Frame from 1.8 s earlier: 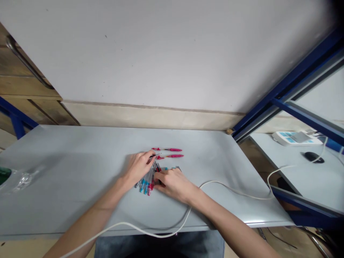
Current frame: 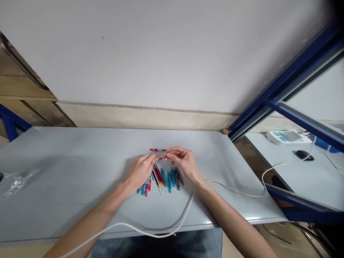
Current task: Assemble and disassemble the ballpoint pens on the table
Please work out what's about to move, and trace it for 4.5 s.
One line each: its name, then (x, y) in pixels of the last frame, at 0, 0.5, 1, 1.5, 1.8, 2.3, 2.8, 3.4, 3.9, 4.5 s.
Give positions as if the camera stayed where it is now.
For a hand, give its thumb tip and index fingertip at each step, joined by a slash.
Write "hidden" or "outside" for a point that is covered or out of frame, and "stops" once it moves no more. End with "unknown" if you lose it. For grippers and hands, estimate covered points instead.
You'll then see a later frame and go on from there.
clear pen barrel with black clicker: (154, 160) (154, 160) (152, 164) (149, 162) (147, 162) (146, 160) (145, 158) (154, 157) (157, 158) (158, 157)
black pen grip section: (181, 178) (181, 178) (180, 177) (180, 177) (182, 169) (178, 157) (170, 153) (166, 155) stops
left hand: (156, 158)/(156, 166) (156, 158)/(156, 165) (161, 164)/(160, 165) (160, 161)/(161, 161) (159, 160)/(160, 160) (156, 158)/(156, 160) (156, 159)/(158, 158) (155, 159)/(162, 156) (157, 159)/(161, 157) (156, 160)/(165, 156)
right hand: (167, 154)/(166, 151) (165, 156)/(165, 154) (160, 160)/(162, 166) (180, 187)/(175, 162) (180, 178)/(177, 161) (181, 144)/(174, 158) (174, 149)/(172, 153) (171, 154)/(169, 152) (169, 157)/(167, 155) (170, 154)/(169, 153)

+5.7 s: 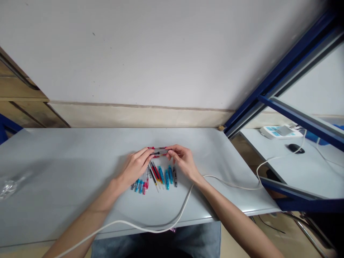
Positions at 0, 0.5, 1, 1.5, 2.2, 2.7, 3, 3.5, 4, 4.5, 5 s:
clear pen barrel with black clicker: (154, 155) (152, 157) (152, 158) (151, 158) (152, 160) (151, 158) (151, 159) (152, 159) (149, 150) (150, 155) (150, 159)
black pen grip section: (164, 153) (164, 154) (164, 154) (163, 154) (164, 156) (163, 156) (163, 156) (164, 155) (170, 146) (170, 154) (168, 158)
left hand: (153, 156)/(156, 153) (154, 156)/(156, 154) (155, 158)/(158, 156) (154, 158)/(157, 155) (156, 160)/(158, 158) (156, 159)/(158, 157) (156, 160)/(158, 157) (156, 159)/(158, 157) (148, 153)/(151, 149) (146, 154)/(148, 155) (142, 156)/(137, 163)
right hand: (168, 150)/(165, 150) (165, 154)/(162, 152) (166, 153)/(164, 158) (166, 155)/(165, 152) (167, 154)/(168, 165) (166, 156)/(166, 159) (167, 154)/(168, 163) (165, 157)/(167, 162) (180, 141)/(181, 153) (177, 148)/(181, 157) (172, 160)/(175, 159)

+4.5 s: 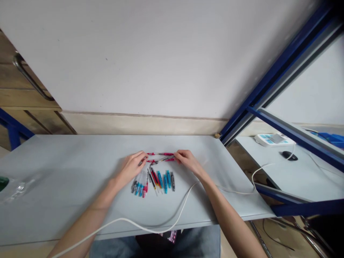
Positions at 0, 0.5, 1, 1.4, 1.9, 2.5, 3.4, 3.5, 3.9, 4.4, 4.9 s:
clear pen barrel with black clicker: (135, 184) (135, 184) (135, 184) (132, 170) (136, 162) (147, 160) (145, 161) (145, 161) (145, 162) (134, 158) (132, 161)
black ink refill: (153, 182) (153, 182) (153, 182) (153, 182) (155, 164) (166, 151) (156, 158) (155, 158) (155, 160) (150, 150) (150, 148)
left hand: (146, 159)/(148, 160) (142, 161)/(138, 167) (140, 171)/(134, 173) (142, 165)/(141, 167) (146, 158)/(148, 160) (152, 162)/(156, 162) (152, 160)/(154, 162) (151, 160)/(154, 162) (151, 162)/(154, 162) (145, 155)/(147, 157) (144, 155)/(148, 155)
right hand: (175, 154)/(178, 162) (171, 165)/(174, 165) (160, 169)/(161, 170) (153, 174)/(155, 173) (156, 166)/(155, 167) (165, 149)/(166, 154) (159, 153)/(159, 156) (158, 154)/(159, 157) (157, 156)/(160, 160) (149, 176)/(149, 175) (147, 184)/(146, 180)

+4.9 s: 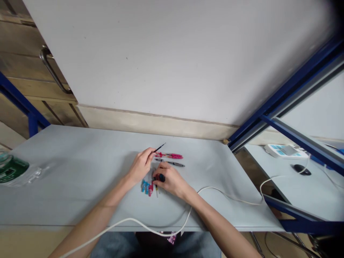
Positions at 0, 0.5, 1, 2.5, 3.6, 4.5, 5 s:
clear pen barrel with black clicker: (148, 158) (150, 156) (156, 158) (153, 164) (150, 164) (151, 165) (153, 165)
black pen grip section: (180, 183) (180, 183) (180, 183) (180, 183) (187, 158) (175, 156) (173, 158)
black ink refill: (160, 148) (161, 147) (165, 155) hidden hidden hidden hidden
left hand: (153, 153)/(157, 154) (154, 155)/(159, 151) (158, 158)/(162, 157) (162, 163)/(161, 165) (162, 165)/(164, 165) (163, 166)/(161, 169) (163, 164)/(160, 168)
right hand: (154, 183)/(153, 178) (154, 176)/(154, 180) (177, 149)/(175, 150) (167, 162)/(167, 160) (188, 155)/(183, 155) (175, 156)/(174, 158) (173, 159)/(172, 160)

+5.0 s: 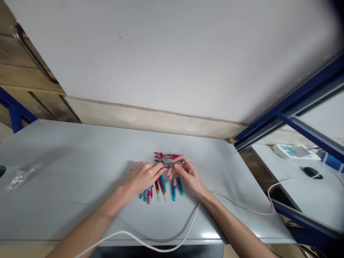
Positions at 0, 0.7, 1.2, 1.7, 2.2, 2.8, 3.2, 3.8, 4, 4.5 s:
clear pen barrel with black clicker: (153, 168) (160, 170) (161, 167) stops
black pen grip section: (175, 164) (172, 170) (174, 168) (174, 169) (175, 170) (176, 169) (177, 169) (177, 170) stops
left hand: (163, 168)/(160, 172) (165, 171)/(165, 171) (162, 168)/(167, 167) (165, 172)/(171, 164) (159, 173)/(171, 158) (163, 168)/(170, 162) (165, 169)/(169, 166) (164, 168)/(166, 166) (166, 171)/(166, 169) (165, 170)/(165, 169)
right hand: (176, 165)/(174, 164) (171, 167)/(171, 176) (174, 166)/(172, 166) (171, 168)/(174, 178) (170, 171)/(166, 168) (176, 163)/(176, 175) (178, 161)/(178, 177) (173, 168)/(172, 165) (174, 165)/(175, 177) (174, 167)/(176, 177)

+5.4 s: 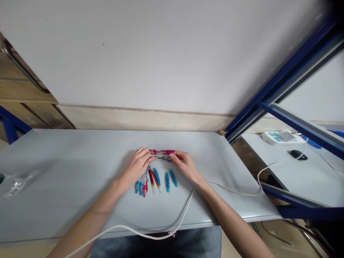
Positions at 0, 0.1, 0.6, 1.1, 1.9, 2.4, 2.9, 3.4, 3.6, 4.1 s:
clear pen barrel with blue clicker: (137, 187) (137, 187) (137, 187) (137, 187) (137, 187) (137, 187) (137, 187) (139, 165) (140, 163) (142, 155)
left hand: (154, 157)/(154, 161) (154, 158)/(153, 161) (155, 159)/(154, 161) (155, 160)/(155, 159) (146, 157)/(146, 160) (138, 167)/(135, 169) (143, 159)/(144, 160) (149, 159)/(150, 159) (149, 159)/(149, 160) (146, 153)/(147, 156)
right hand: (170, 153)/(172, 162) (170, 154)/(173, 165) (171, 153)/(175, 164) (171, 157)/(172, 160) (173, 163)/(170, 163) (168, 165)/(165, 165) (156, 178)/(157, 178) (155, 169)/(154, 169) (153, 168)/(154, 168) (154, 165)/(154, 168)

